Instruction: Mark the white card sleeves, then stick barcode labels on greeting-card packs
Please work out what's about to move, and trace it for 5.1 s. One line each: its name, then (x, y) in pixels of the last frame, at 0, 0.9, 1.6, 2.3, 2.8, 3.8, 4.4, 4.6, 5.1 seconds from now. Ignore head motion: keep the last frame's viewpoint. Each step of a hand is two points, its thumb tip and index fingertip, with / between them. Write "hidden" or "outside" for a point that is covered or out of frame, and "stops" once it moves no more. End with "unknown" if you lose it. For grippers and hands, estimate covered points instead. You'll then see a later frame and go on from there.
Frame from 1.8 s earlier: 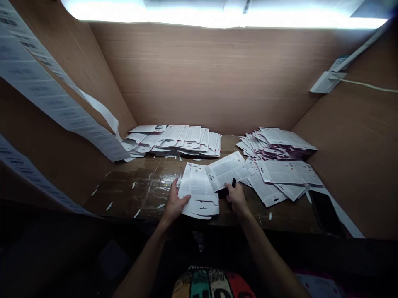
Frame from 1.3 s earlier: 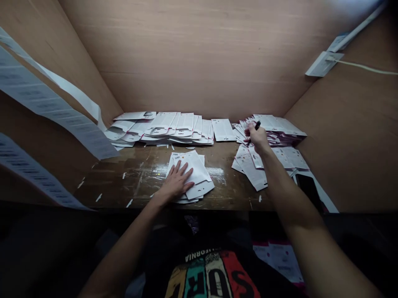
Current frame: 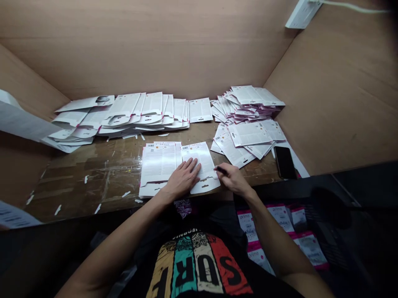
black pen: (221, 171) (215, 185) (233, 122) (222, 172) (220, 170) (203, 190) (215, 152) (228, 107) (225, 166)
white card sleeve: (200, 167) (199, 168) (209, 116) (203, 113) (203, 113) (203, 113) (203, 113) hidden hidden
white card sleeve: hidden hidden hidden (197, 168) (197, 168) (196, 170) (194, 153) (201, 108) (204, 113)
white card sleeve: hidden hidden hidden hidden hidden hidden (202, 181) (198, 166) (198, 167)
left hand: (199, 178)/(200, 166) (201, 192)/(198, 178) (169, 169)/(177, 160) (199, 176)/(202, 163) (198, 175)/(202, 163) (195, 201)/(193, 183) (186, 178)/(188, 165) (194, 172)/(195, 160) (197, 174)/(200, 163)
right hand: (218, 173)/(214, 172) (209, 189)/(211, 183) (220, 129)/(226, 131) (211, 171)/(213, 174) (210, 171)/(212, 175) (204, 196)/(202, 187) (201, 162)/(206, 163) (222, 117)/(228, 121) (212, 167)/(216, 170)

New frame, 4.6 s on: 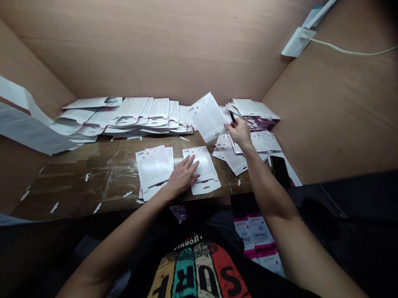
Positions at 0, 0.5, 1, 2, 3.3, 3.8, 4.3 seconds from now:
black pen: (233, 118) (227, 172) (225, 172) (210, 189) (237, 141) (215, 180) (213, 182)
white card sleeve: (201, 171) (202, 173) (201, 173) (202, 173) (207, 134) (202, 120) (202, 120)
white card sleeve: hidden hidden hidden hidden (173, 184) (192, 179) hidden
left hand: (197, 176)/(199, 165) (200, 179)/(202, 169) (200, 179)/(203, 169) (200, 188)/(203, 180) (174, 175)/(180, 167) (192, 185)/(192, 172) unknown
right hand: (227, 127)/(232, 130) (216, 173)/(218, 176) (216, 173)/(217, 177) (214, 190)/(214, 184) (224, 152)/(227, 155) (204, 181)/(206, 183) (203, 184)/(206, 186)

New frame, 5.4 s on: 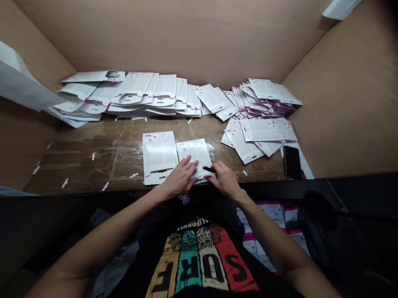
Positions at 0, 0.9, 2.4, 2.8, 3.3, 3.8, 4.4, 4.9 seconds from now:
black pen: (210, 170) hidden (196, 178) (195, 170) (190, 184) (190, 171) (202, 155) (212, 142)
white card sleeve: (195, 159) hidden (218, 98) (218, 98) (218, 98) (218, 98) hidden hidden
white card sleeve: (159, 156) (159, 162) (180, 164) (179, 161) (176, 159) (175, 157) (204, 126) (227, 100)
fanned stack of white card sleeves: hidden hidden hidden hidden (163, 93) (163, 93) (163, 93) (170, 100)
left hand: (199, 181)/(199, 172) (161, 163)/(166, 151) (191, 188)/(189, 165) (185, 181)/(189, 169) (180, 189)/(181, 187) (176, 180)/(179, 168) (167, 132)/(176, 115) (168, 118)/(177, 114)

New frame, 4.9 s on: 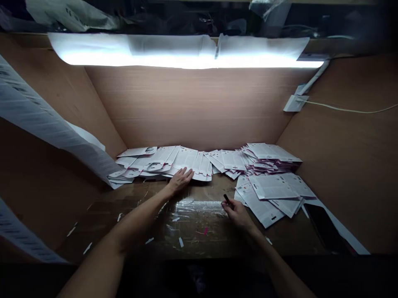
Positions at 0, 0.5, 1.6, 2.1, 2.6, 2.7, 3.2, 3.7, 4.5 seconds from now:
black pen: (228, 201) (220, 207) (253, 223) (253, 220) (235, 241) (234, 241) (229, 242) (236, 245) (231, 244)
fanned stack of white card sleeves: (190, 164) (187, 206) (164, 202) stops
left hand: (188, 178)/(195, 174) (191, 256)/(198, 230) (228, 226)/(230, 214) (230, 229)/(232, 217) (227, 229)/(231, 217) (229, 230)/(230, 217) (221, 239)/(227, 232) (220, 239)/(226, 231) (221, 237)/(224, 232)
right hand: (222, 204)/(222, 208) (208, 215)/(209, 210) (242, 220)/(244, 225) (246, 229)/(245, 232) (242, 239)/(237, 238) (241, 268)/(240, 272) (238, 244)/(233, 242) (244, 253)/(234, 246) (239, 251)/(234, 248)

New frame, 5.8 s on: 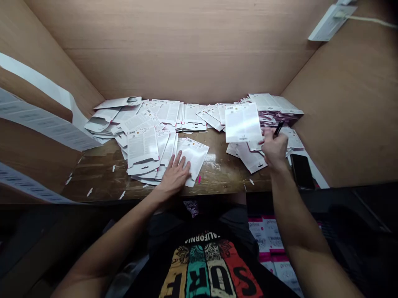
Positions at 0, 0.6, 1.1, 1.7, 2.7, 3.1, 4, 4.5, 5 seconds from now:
black pen: hidden (236, 175) (238, 172) (221, 189) (255, 134) (233, 169) (238, 170) (219, 188) (220, 181)
fanned stack of white card sleeves: (149, 154) (149, 154) (149, 154) (149, 154) (160, 160) (156, 160) stops
white card sleeve: (190, 161) (207, 170) (207, 171) (207, 172) (228, 131) (229, 114) stops
left hand: (193, 175)/(194, 166) (210, 182)/(213, 173) (210, 182)/(213, 173) (212, 202)/(209, 180) (155, 159)/(154, 148) (205, 178)/(206, 164) (207, 177)/(208, 164) (212, 197)/(208, 181) (210, 197)/(213, 182)

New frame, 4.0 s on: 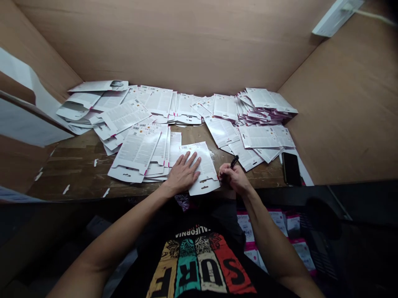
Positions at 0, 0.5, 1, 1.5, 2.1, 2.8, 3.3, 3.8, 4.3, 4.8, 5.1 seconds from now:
black pen: (231, 166) (211, 184) (212, 177) (252, 110) (227, 166) (226, 167) (223, 168) (221, 171) (232, 163) (217, 180) (208, 190)
white card sleeve: (200, 168) (200, 168) (199, 165) (221, 114) (231, 106) stops
left hand: (200, 172)/(201, 159) (204, 193)/(200, 176) (202, 193)/(205, 178) (146, 157)/(151, 146) (200, 168)/(199, 156) (199, 167)/(199, 157) (199, 168)/(199, 157) (199, 168)/(199, 157) (198, 167)/(198, 156) (197, 167)/(197, 160) (200, 201)/(198, 181)
right hand: (219, 168)/(219, 174) (211, 208)/(207, 188) (209, 177)/(214, 173) (240, 117)/(245, 120) (216, 164)/(215, 165) (215, 170)/(215, 174) (211, 168)/(212, 170) (210, 170)/(210, 170) (219, 164)/(216, 169) (202, 201)/(203, 203) (211, 195)/(208, 186)

